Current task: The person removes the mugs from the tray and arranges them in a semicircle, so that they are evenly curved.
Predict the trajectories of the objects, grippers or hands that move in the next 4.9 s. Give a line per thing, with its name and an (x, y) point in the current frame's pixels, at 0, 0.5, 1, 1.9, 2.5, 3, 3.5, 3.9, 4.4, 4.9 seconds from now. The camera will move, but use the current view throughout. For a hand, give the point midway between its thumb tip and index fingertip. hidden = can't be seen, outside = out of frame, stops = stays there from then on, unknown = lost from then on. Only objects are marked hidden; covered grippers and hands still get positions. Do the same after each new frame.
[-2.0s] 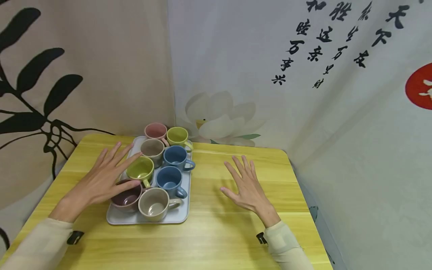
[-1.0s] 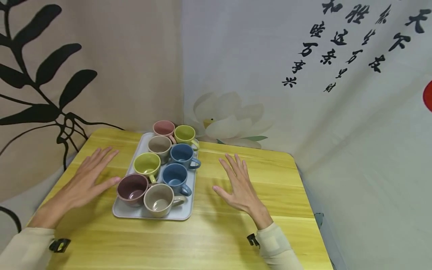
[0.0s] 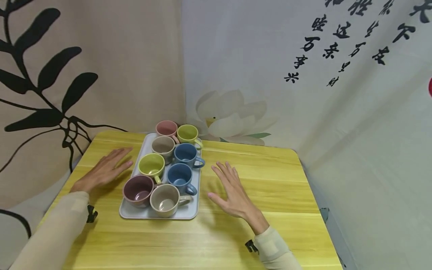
right hand: (207, 180) (199, 184) (193, 194) (184, 202) (181, 204) (183, 203) (182, 205) (183, 205) (184, 205) (188, 203)

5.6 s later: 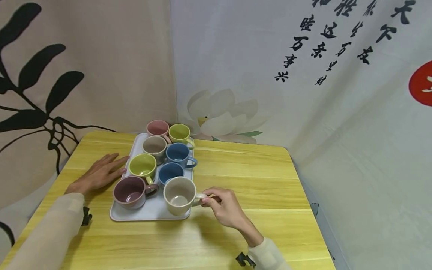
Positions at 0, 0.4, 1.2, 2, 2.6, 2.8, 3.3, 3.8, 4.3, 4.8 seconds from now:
beige ceramic mug: (180, 196) (192, 188) (215, 174) (240, 168) (257, 171) (262, 172) (277, 178) (294, 184) (302, 191) (302, 191)
right hand: (197, 199) (209, 194) (226, 186) (243, 184) (254, 186) (258, 187) (270, 190) (285, 195) (293, 200) (289, 198)

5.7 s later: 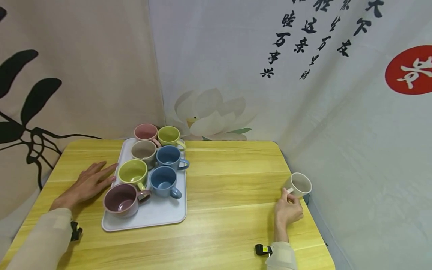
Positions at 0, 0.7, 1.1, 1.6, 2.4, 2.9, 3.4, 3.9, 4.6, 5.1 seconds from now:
right hand: (282, 192) (280, 190) (283, 187) (255, 175) (205, 180) (186, 187) (175, 193) (173, 196) stops

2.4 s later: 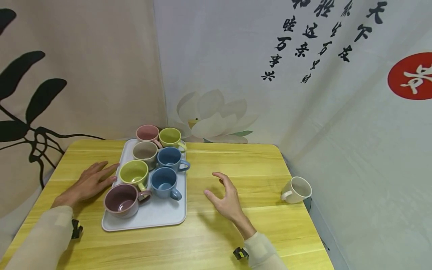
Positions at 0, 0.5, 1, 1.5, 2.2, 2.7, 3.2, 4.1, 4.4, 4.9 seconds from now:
right hand: (205, 182) (186, 189) (175, 194) (173, 197) (172, 197) (172, 197) (172, 198) (174, 197) (174, 198) (178, 198)

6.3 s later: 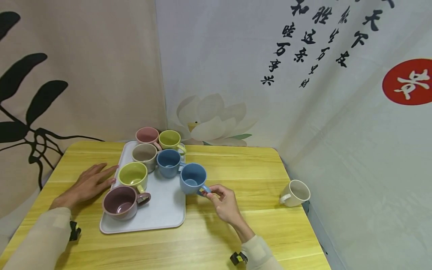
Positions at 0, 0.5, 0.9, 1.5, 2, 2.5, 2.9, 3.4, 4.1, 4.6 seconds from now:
blue ceramic mug: (193, 178) (206, 173) (215, 169) (225, 167) (232, 165) (241, 165) (249, 164) (261, 166) (274, 169) (278, 171)
right hand: (202, 194) (212, 189) (218, 185) (225, 182) (230, 179) (238, 178) (245, 177) (253, 178) (263, 179) (264, 180)

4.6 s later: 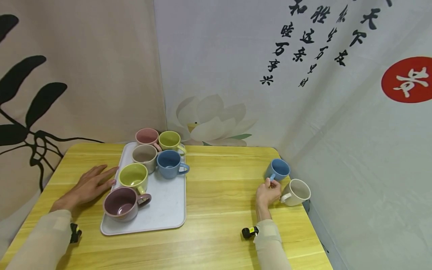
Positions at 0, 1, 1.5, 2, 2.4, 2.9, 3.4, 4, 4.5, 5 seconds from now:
right hand: (264, 179) (269, 180) (269, 179) (269, 179) (270, 178) (268, 177) (242, 170) (212, 170) (198, 171) (188, 172)

